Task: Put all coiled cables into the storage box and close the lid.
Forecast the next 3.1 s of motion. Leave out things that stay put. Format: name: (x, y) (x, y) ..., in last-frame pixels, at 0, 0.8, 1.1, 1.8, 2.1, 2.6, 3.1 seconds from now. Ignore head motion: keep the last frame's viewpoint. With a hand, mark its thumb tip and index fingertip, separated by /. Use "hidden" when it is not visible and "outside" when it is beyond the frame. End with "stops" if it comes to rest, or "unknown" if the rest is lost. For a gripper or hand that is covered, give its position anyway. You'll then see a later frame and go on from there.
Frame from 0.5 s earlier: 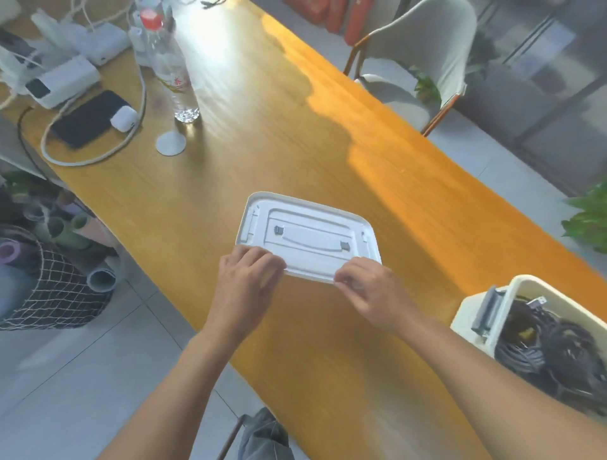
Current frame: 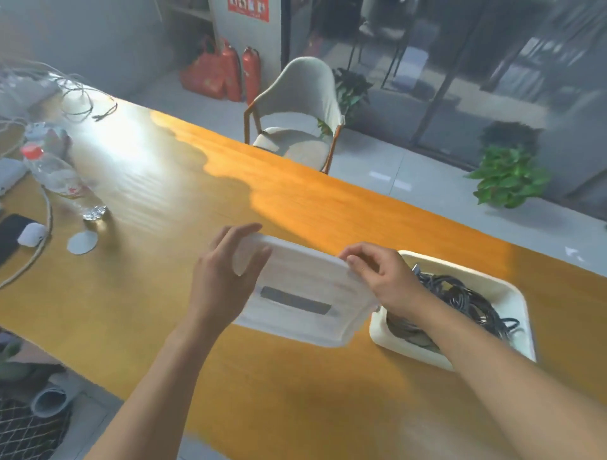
white plastic box lid with grey handle: (297, 296) (454, 320) (458, 315) (453, 314) (460, 318) (462, 313) (465, 313)
left hand: (266, 248)/(260, 229) (405, 259)/(411, 240) (403, 263)/(415, 245) (410, 265)/(412, 247) (420, 293)/(399, 257) (412, 296)/(390, 257) (432, 300)/(421, 267)
right hand: (348, 258)/(340, 263) (523, 298)/(520, 284) (523, 294)/(517, 282) (518, 291)/(508, 279) (508, 322)/(529, 296) (513, 327)/(538, 296) (513, 323)/(516, 294)

